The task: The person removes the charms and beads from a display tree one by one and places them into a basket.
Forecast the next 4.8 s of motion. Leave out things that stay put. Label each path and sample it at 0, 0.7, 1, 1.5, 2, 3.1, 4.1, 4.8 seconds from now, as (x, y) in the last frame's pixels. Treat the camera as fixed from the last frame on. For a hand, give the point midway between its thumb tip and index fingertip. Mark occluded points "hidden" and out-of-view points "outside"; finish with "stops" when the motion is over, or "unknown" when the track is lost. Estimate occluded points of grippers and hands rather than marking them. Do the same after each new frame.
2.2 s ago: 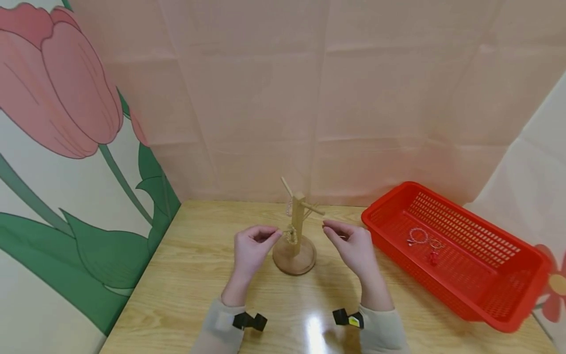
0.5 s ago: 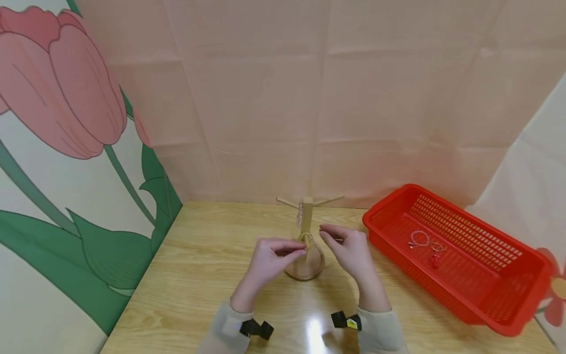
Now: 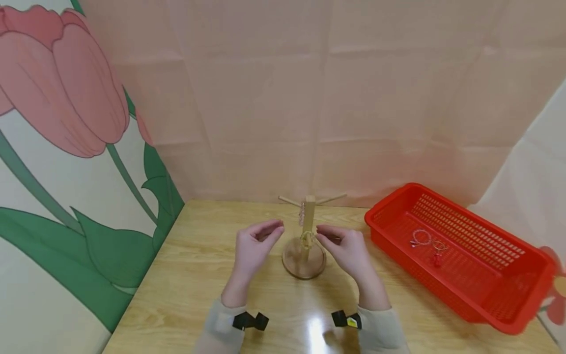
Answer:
left hand: (293, 227) (290, 210) (292, 203) (291, 195) stops

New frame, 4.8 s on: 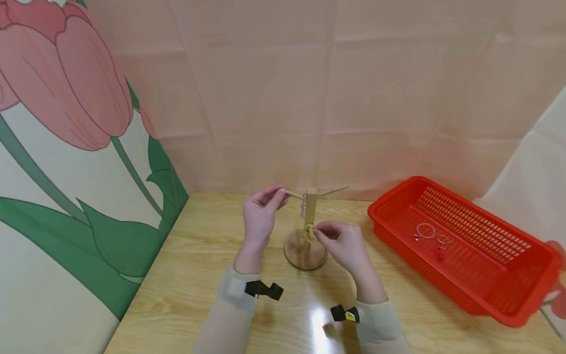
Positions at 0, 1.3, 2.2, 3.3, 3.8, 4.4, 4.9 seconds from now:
yellow bead bracelet: (309, 231) (310, 238) (311, 239) (319, 240) (324, 241) (340, 233) (352, 232)
right hand: (324, 231) (326, 239) (327, 243) (335, 239) (340, 240) (355, 232) (366, 230)

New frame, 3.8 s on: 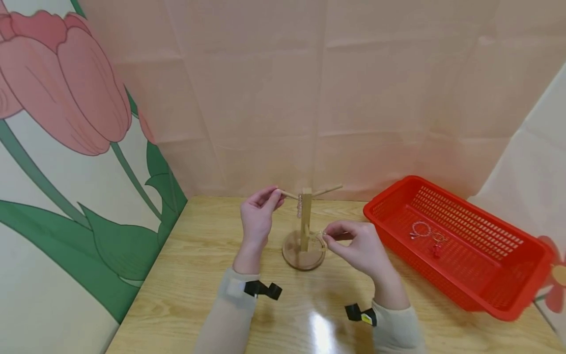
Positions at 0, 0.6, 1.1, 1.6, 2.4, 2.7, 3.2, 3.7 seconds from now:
yellow bead bracelet: (319, 240) (335, 232) (346, 231) (356, 232) (378, 225) (391, 218) (412, 213) (434, 223)
right hand: (335, 238) (350, 230) (361, 228) (369, 229) (392, 222) (405, 215) (425, 210) (443, 218)

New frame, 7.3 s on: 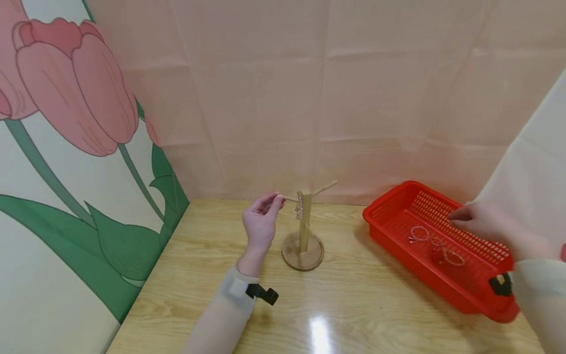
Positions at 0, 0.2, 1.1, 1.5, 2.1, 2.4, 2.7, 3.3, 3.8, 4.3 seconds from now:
left hand: (291, 195) (291, 196) (293, 201) (297, 203) (297, 203) (302, 207) (309, 211) (319, 220) (318, 220) (296, 205)
right hand: (461, 223) (459, 222) (424, 219) (411, 212) (395, 205) (390, 205) (383, 205) (367, 206) (359, 208) (350, 208)

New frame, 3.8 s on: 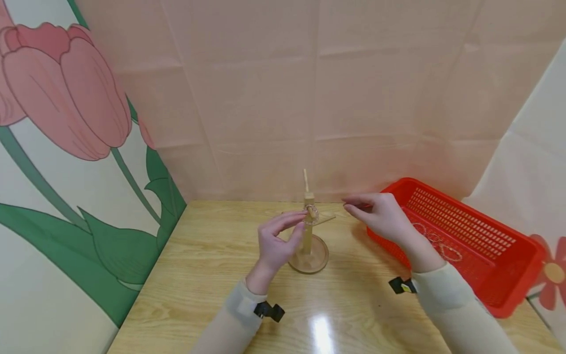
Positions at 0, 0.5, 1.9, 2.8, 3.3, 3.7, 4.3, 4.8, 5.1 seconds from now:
left hand: (313, 220) (291, 205) (296, 213) stops
right hand: (354, 206) (345, 207) (324, 210) (323, 212) (324, 211) (324, 211) (325, 213) (325, 217) (325, 218)

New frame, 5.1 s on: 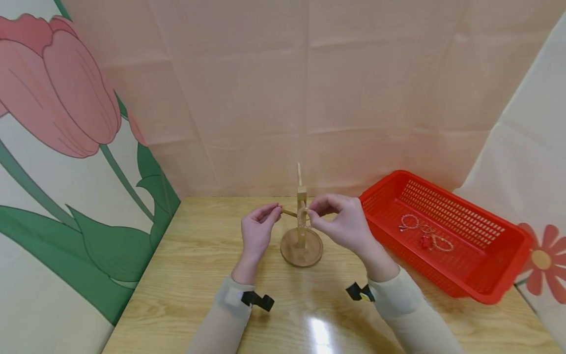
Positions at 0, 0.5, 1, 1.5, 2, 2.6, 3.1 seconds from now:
pale pink bead bracelet: (304, 217) (306, 218) (316, 216) (335, 205) (359, 195) (382, 193) (395, 202)
right hand: (320, 213) (322, 215) (333, 210) (352, 200) (375, 189) (395, 187) (405, 197)

